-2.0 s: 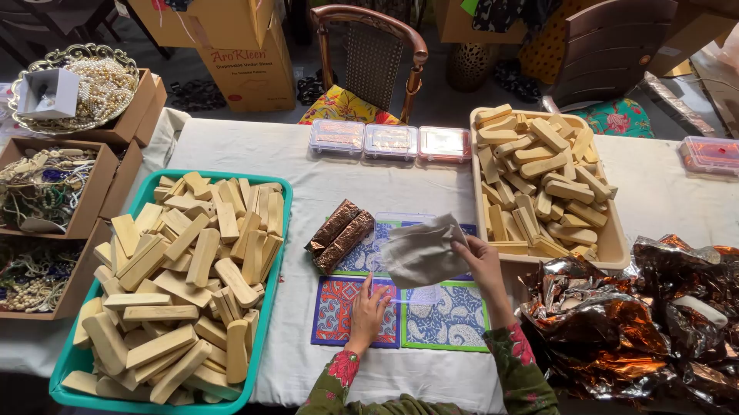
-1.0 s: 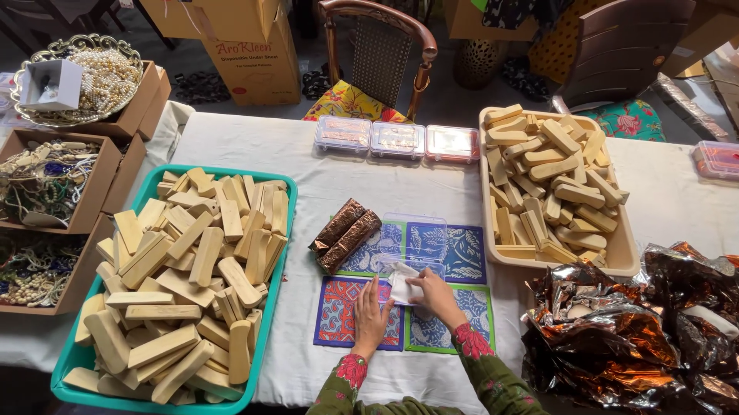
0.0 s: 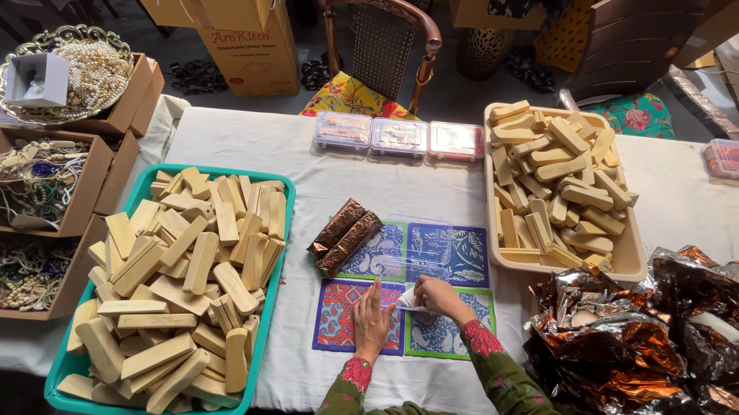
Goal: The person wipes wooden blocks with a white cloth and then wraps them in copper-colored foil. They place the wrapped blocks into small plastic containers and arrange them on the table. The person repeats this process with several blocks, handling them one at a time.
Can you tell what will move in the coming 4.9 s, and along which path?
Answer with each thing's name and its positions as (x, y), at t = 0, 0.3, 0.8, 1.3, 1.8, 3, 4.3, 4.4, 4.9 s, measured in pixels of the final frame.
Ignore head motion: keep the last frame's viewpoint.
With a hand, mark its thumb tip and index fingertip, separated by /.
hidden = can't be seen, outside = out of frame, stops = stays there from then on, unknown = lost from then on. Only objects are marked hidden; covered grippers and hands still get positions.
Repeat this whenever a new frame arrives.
white cloth: (410, 299) (387, 281) (422, 277) (386, 285) (420, 277) (390, 290) (385, 294) (387, 294) (490, 290)
right hand: (424, 302)/(418, 304) (388, 289)/(382, 289) (430, 283)/(425, 278) (389, 291)/(383, 289) (426, 282)/(422, 273) (394, 293)/(391, 293) (392, 298)/(385, 295) (393, 296)/(387, 291) (485, 298)/(492, 280)

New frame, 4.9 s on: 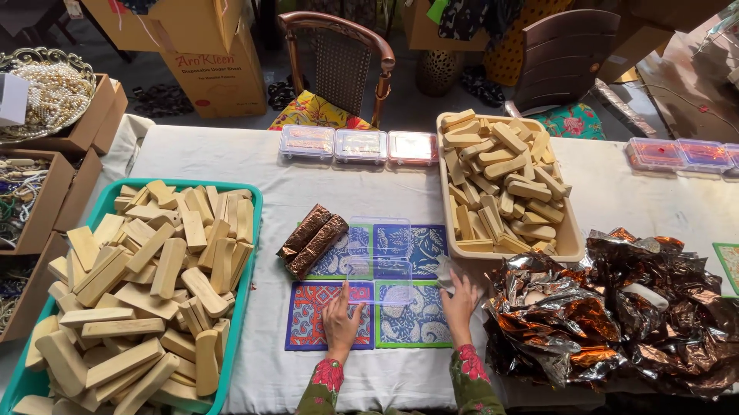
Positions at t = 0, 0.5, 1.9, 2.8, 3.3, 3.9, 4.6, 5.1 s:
copper foil-wrapped block: (319, 246) (319, 246) (375, 265) (382, 265) (385, 270) (391, 276) (384, 288) (382, 290)
left hand: (364, 304)/(344, 280) (339, 275)/(323, 261) (368, 269)/(374, 269) (376, 273)/(385, 265) (372, 299)/(361, 280) (368, 302)/(352, 274) (387, 299)/(384, 283) (386, 297)/(378, 283)
right hand: (448, 285)/(453, 267) (380, 303)/(377, 294) (390, 269)/(378, 269) (398, 272)/(389, 269) (403, 274)/(399, 274) (404, 269)/(404, 267) (387, 278)/(385, 274) (391, 278)/(388, 272)

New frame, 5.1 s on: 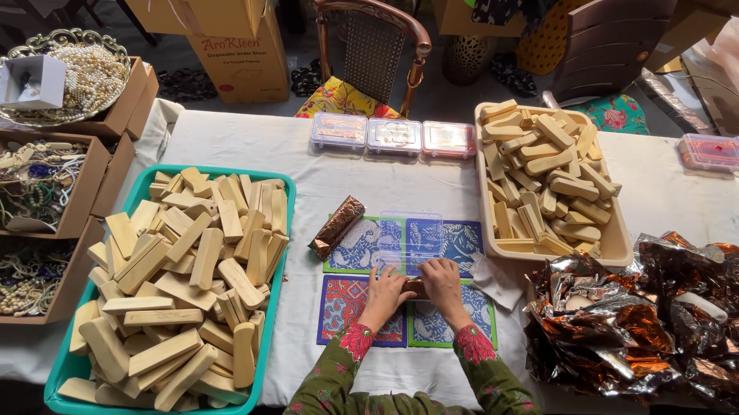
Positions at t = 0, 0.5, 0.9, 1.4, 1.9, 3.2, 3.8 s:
copper foil-wrapped block: (337, 225) (337, 225) (337, 225) (337, 225) (337, 225) (405, 249) (401, 244)
left hand: (415, 294)/(406, 279) (416, 292)/(408, 277) (413, 291)/(407, 275) (385, 280)/(388, 271) (384, 283)/(385, 274) (394, 252)/(399, 249) (405, 256)/(395, 248)
right hand: (421, 275)/(418, 269) (437, 284)/(427, 271) (418, 289)/(419, 274) (419, 300)/(418, 272) (419, 299)/(419, 275) (414, 260)/(412, 248) (403, 271)/(413, 250)

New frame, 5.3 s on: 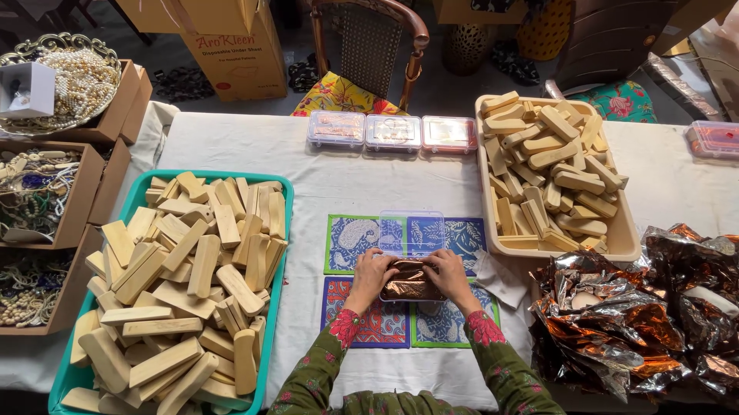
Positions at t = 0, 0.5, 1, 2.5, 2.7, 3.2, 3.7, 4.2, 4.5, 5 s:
clear plastic container with hinged lid: (412, 257) (412, 257) (412, 257) (412, 257) (412, 257) (413, 261) (413, 271) stops
left hand: (398, 270)/(396, 257) (393, 273)/(390, 261) (385, 272)/(383, 263) (384, 277)/(384, 263) (385, 279)/(384, 263) (378, 270)/(376, 260) (386, 271)/(373, 250) (404, 301)/(396, 264) (400, 308)/(401, 268) (400, 316)/(399, 268)
right hand: (423, 267)/(422, 260) (433, 271)/(431, 263) (438, 272)/(437, 260) (432, 277)/(439, 260) (423, 282)/(437, 264) (447, 260)/(444, 243) (441, 261)/(442, 243) (428, 296)/(438, 259) (426, 300)/(436, 258) (427, 308)/(444, 261)

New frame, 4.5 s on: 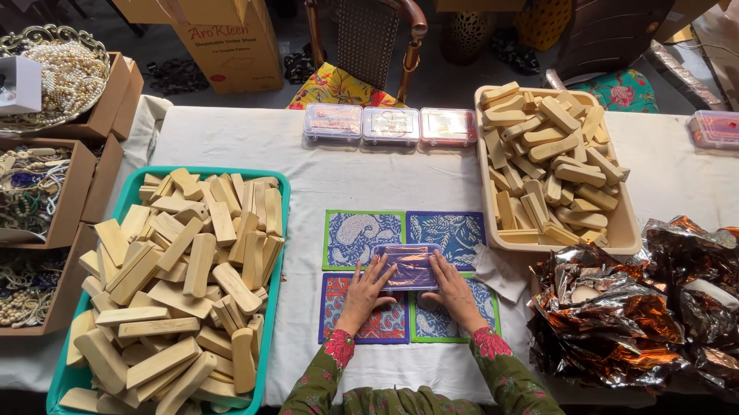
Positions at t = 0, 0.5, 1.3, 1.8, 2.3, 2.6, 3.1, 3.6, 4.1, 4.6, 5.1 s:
white cloth: (501, 273) (501, 273) (419, 265) (418, 261) (406, 268) (399, 265) (416, 264) (405, 263) (410, 272) (407, 267) (410, 276)
left hand: (396, 304)/(396, 264) (396, 312)/(394, 264) (367, 283)/(357, 269) (378, 278)/(369, 266) (379, 275)/(358, 254) (400, 283)/(416, 260) (396, 256)/(393, 246) (387, 285)/(388, 267) (407, 296)/(414, 270) (392, 296)/(401, 265) (374, 273)/(366, 257)
right hand: (422, 297)/(432, 254) (423, 304)/(439, 257) (426, 284)/(430, 263) (388, 286)/(394, 259) (428, 276)/(437, 272) (426, 258)/(425, 254) (442, 259)/(437, 247) (381, 265)/(378, 246) (426, 255)/(428, 261) (405, 281)/(403, 257) (387, 293)/(381, 265)

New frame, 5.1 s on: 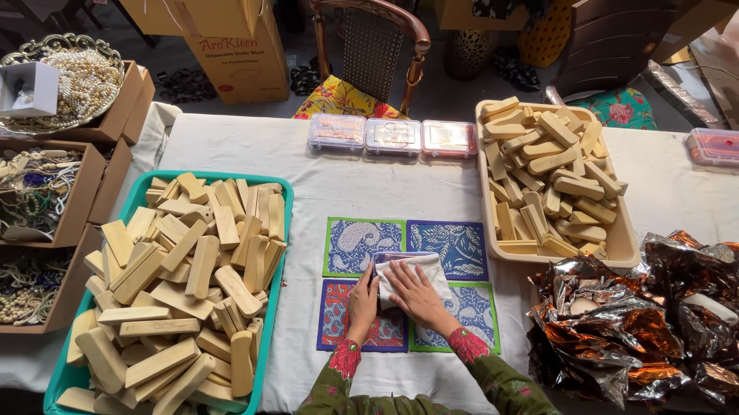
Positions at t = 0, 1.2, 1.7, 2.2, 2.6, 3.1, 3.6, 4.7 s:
white cloth: (413, 280) (409, 283) (405, 274) (425, 279) (411, 287) (419, 268) (431, 284) (404, 279)
right hand: (390, 297)/(385, 269) (389, 291)/(388, 265) (380, 278)/(384, 253) (411, 284)/(414, 259) (386, 292)/(384, 267) (399, 268)/(403, 245) (430, 289)/(421, 269) (392, 282)/(386, 266)

